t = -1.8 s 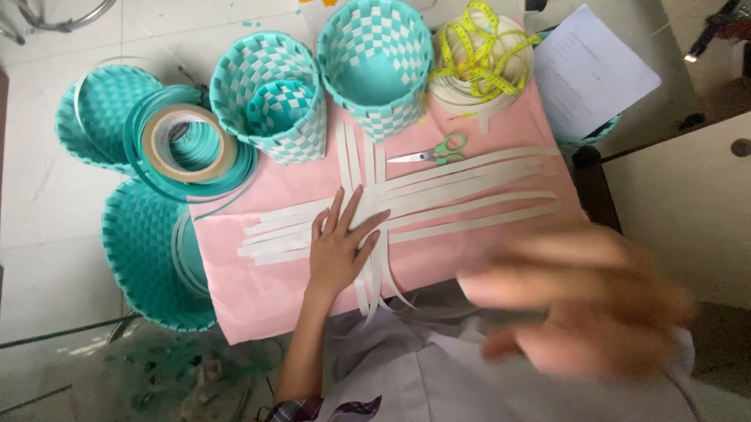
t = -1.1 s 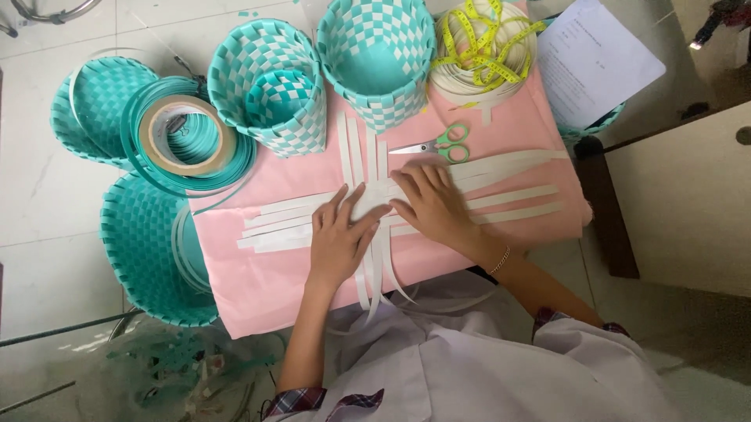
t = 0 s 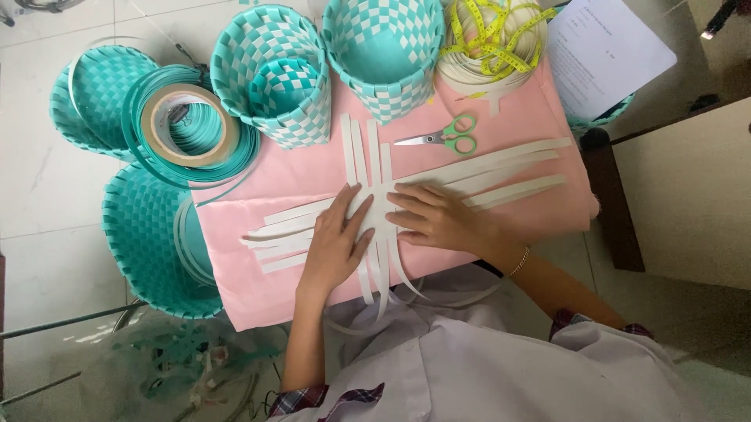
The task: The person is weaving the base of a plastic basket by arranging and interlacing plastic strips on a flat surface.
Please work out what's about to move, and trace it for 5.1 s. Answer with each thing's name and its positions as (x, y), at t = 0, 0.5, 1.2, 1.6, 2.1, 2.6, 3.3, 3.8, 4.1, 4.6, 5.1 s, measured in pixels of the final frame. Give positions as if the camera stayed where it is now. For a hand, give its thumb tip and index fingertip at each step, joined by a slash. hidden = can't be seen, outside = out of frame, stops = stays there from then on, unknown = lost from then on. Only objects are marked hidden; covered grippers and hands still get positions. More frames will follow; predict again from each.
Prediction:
left hand: (369, 227)/(372, 197) (381, 233)/(380, 203) (378, 236)/(378, 206) (377, 234)/(377, 204) (377, 231)/(378, 202) (359, 225)/(367, 196) (364, 247)/(353, 191) (370, 247)/(355, 190) (360, 239)/(349, 183) (358, 260)/(352, 196) (361, 257)/(355, 193)
right hand: (397, 235)/(390, 218) (389, 239)/(382, 190) (381, 245)/(375, 169) (375, 243)/(370, 170) (378, 241)/(367, 179) (380, 244)/(373, 174) (385, 251)/(374, 176) (378, 252)/(373, 177) (377, 252)/(372, 177) (376, 254)/(370, 177) (378, 255)/(366, 179)

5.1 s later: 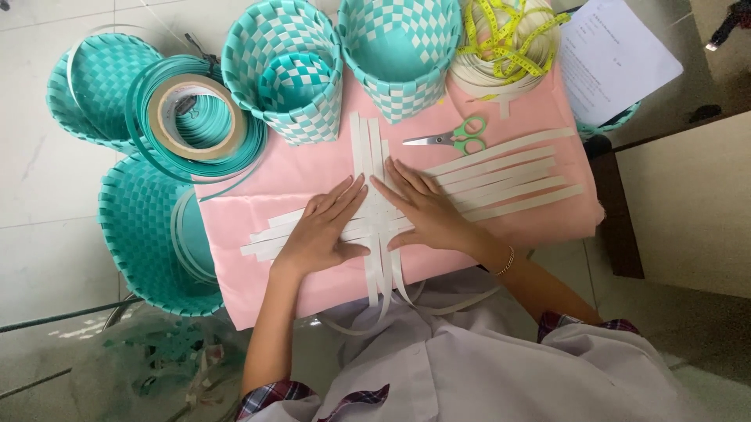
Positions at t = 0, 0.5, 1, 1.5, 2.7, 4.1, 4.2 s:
left hand: (370, 256)/(366, 190) (225, 218)/(204, 180) (250, 241)/(238, 236) (420, 398)/(449, 379) (384, 237)/(378, 189) (356, 248)/(352, 189) (353, 257)/(350, 193)
right hand: (387, 254)/(376, 177) (388, 250)/(359, 215) (388, 251)/(360, 216) (387, 249)/(360, 213) (385, 248)/(380, 185) (385, 228)/(383, 196) (384, 228)/(384, 196)

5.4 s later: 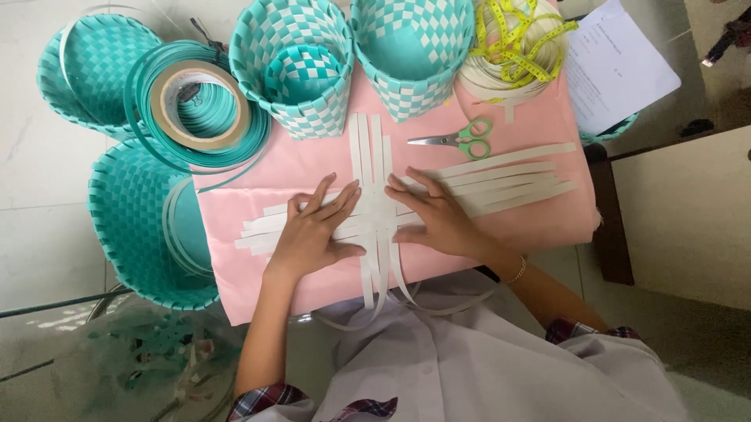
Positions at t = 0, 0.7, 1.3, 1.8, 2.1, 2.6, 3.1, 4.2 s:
left hand: (365, 253)/(360, 194) (369, 252)/(363, 191) (370, 250)/(373, 205) (368, 240)/(375, 204) (368, 236)/(374, 203) (368, 235)/(373, 203) (368, 234)/(374, 205) (374, 237)/(360, 216)
right hand: (392, 237)/(386, 191) (393, 241)/(383, 188) (394, 243)/(374, 206) (394, 240)/(379, 211) (394, 232)/(381, 211) (394, 230)/(383, 202) (393, 229)/(387, 198) (375, 228)/(363, 202)

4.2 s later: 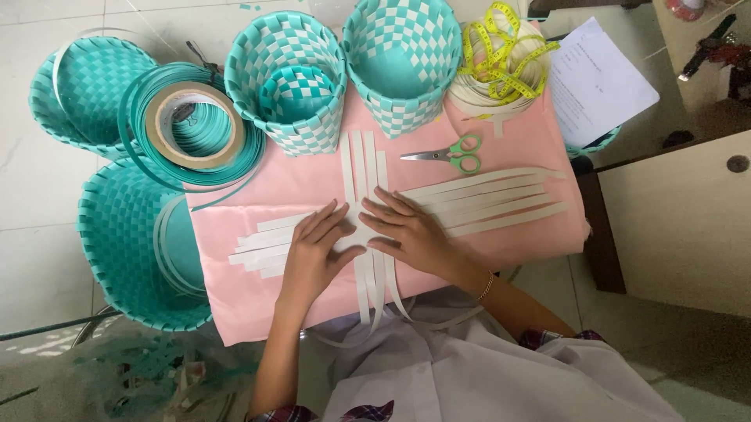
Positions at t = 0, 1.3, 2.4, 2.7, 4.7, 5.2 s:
long curled white plastic strip: hidden (160, 239) (53, 285) (78, 212) (383, 210) (385, 224)
left hand: (368, 251)/(354, 231) (173, 288)/(169, 284) (65, 307)/(75, 308) (75, 333)/(89, 315) unknown

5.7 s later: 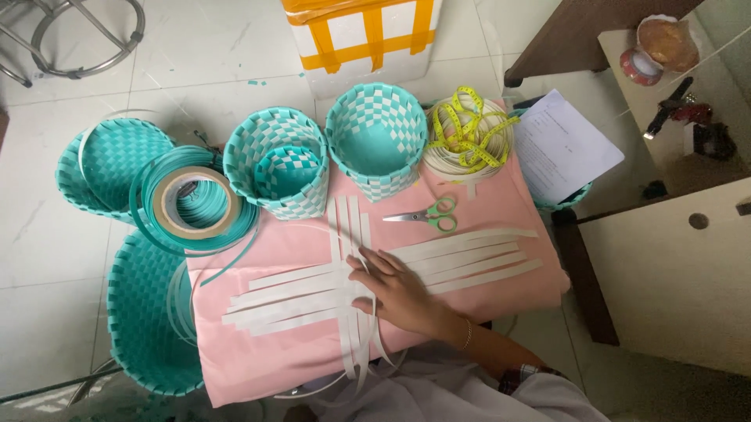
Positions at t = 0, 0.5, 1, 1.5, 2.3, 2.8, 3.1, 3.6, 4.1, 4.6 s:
long curled white plastic strip: (372, 287) (375, 278) (373, 273) (369, 260) (399, 244) (451, 207) (455, 213) (448, 235) (449, 274) (518, 320)
right hand: (353, 300)/(352, 278) (357, 296)/(358, 276) (358, 299)/(355, 269) (367, 285)/(366, 280) (403, 285)/(391, 276) (493, 296)/(471, 273) (498, 293)/(492, 267) (478, 316)/(453, 290) (415, 346)/(408, 348) (483, 337)/(484, 329)

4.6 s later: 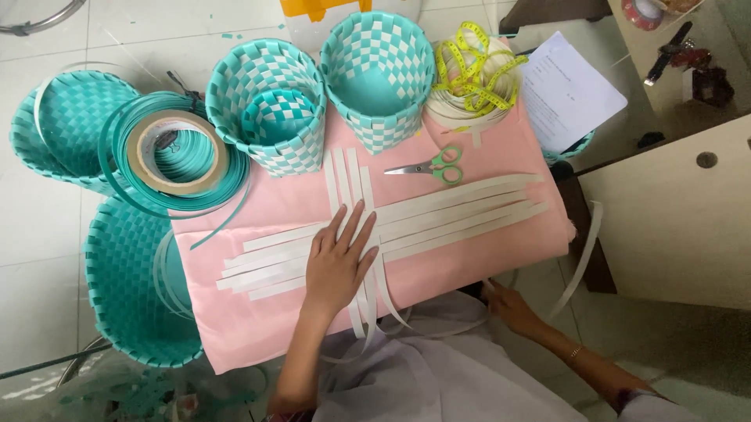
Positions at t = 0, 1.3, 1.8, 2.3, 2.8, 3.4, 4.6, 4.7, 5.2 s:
long curled white plastic strip: (519, 275) (499, 302) (468, 320) (472, 309) (466, 302) (473, 308) (455, 316) (455, 316) (472, 319)
right hand: (484, 295)/(483, 287) (438, 303)/(434, 312) (455, 316)/(429, 306) (459, 279)/(450, 295) (459, 299)/(447, 294) (472, 278)/(458, 261) (452, 263)/(439, 266) (449, 265)/(437, 270) (463, 256)/(452, 243)

